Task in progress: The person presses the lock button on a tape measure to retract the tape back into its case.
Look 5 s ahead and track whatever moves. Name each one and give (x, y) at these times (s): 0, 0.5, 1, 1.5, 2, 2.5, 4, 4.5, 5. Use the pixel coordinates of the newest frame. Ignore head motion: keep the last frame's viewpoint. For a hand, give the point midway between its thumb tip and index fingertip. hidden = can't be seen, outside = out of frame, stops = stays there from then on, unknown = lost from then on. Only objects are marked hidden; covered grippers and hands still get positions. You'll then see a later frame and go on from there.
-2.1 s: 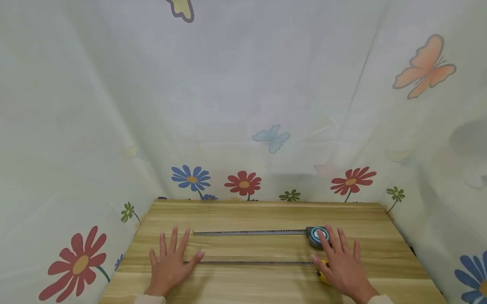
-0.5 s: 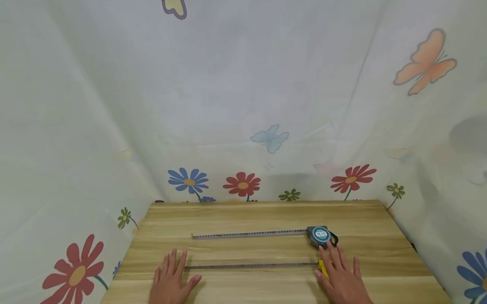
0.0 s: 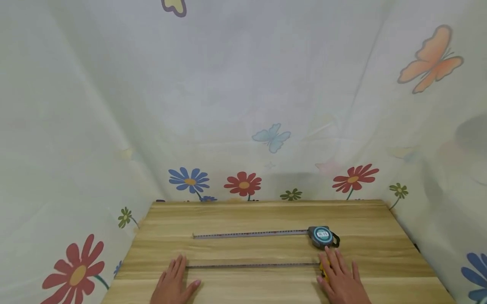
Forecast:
yellow tape measure: (326, 271) (326, 271) (328, 270) (333, 264) (338, 256) (340, 252) (346, 247) (349, 242) (354, 240)
left hand: (189, 265) (189, 267) (186, 265) (179, 260) (174, 250) (168, 243) (160, 238) (158, 235) (152, 229)
right hand: (310, 262) (312, 265) (314, 267) (318, 260) (321, 248) (321, 246) (324, 244) (327, 238) (331, 236)

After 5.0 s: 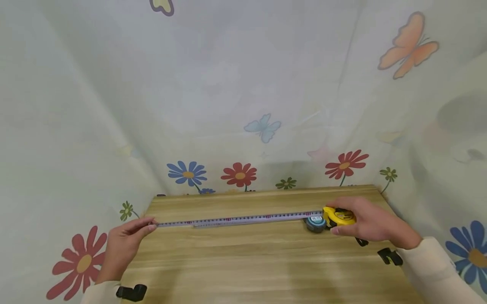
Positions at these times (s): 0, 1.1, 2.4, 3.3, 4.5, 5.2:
yellow tape measure: (339, 217) (340, 211) (336, 211) (333, 210) (329, 209) (326, 209)
left hand: (153, 218) (155, 209) (155, 211) (157, 212) (159, 213) (161, 211)
right hand: (320, 216) (321, 212) (316, 211) (314, 211) (310, 212) (308, 211)

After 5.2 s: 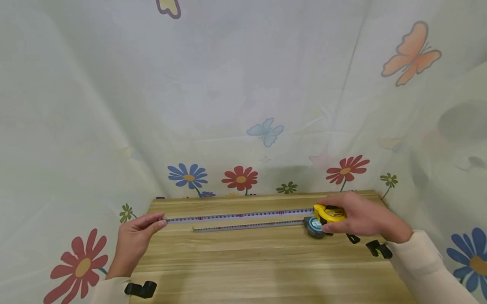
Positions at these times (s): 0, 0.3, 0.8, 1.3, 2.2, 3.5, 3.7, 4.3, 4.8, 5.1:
yellow tape measure: (330, 214) (330, 213) (329, 213) (326, 213) (324, 213) (315, 214) stops
right hand: (311, 216) (311, 217) (310, 215) (308, 215) (305, 216) (297, 216) stops

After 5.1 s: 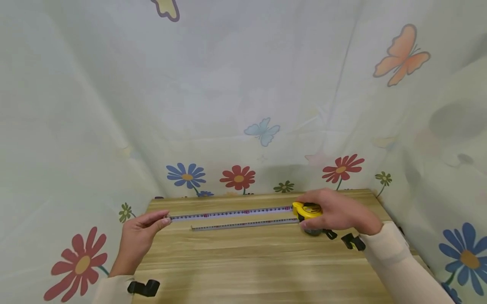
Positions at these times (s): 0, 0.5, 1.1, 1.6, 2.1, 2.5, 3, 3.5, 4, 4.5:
yellow tape measure: (308, 211) (307, 212) (304, 212) (302, 210) (300, 211) (299, 211) (299, 211) (298, 212) stops
left hand: (167, 212) (166, 213) (168, 213) (169, 214) (171, 214) (172, 213) (175, 213) (178, 213) (179, 213) (182, 214)
right hand: (291, 214) (288, 213) (286, 214) (284, 213) (283, 214) (283, 213) (282, 214) (282, 214) (281, 214) (278, 216)

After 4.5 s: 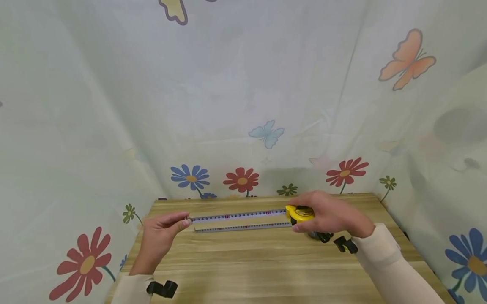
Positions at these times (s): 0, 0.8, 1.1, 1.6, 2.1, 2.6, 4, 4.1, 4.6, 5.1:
yellow tape measure: (300, 215) (296, 214) (296, 212) (297, 211) (296, 211) (294, 213) (291, 214) (291, 213) (288, 215) (287, 214)
left hand: (187, 215) (190, 213) (190, 212) (192, 211) (197, 210) (198, 213) (203, 214) stops
right hand: (283, 218) (280, 215) (279, 214) (279, 214) (279, 213) (277, 215) (274, 216) (274, 216) (272, 217) (270, 217)

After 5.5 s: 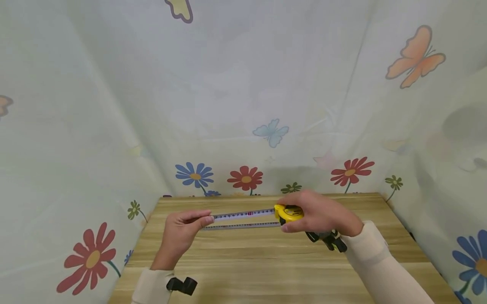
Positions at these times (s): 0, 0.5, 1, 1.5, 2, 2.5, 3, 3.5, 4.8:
yellow tape measure: (289, 215) (286, 215) (285, 215) (284, 215) (284, 217) (281, 218) (278, 218) (274, 218) (267, 220)
left hand: (209, 213) (210, 213) (211, 214) (213, 214) (216, 214) (216, 215) (216, 215) (219, 216) (223, 216)
right hand: (272, 218) (271, 218) (269, 218) (267, 219) (267, 221) (265, 223) (261, 222) (259, 223) (252, 226)

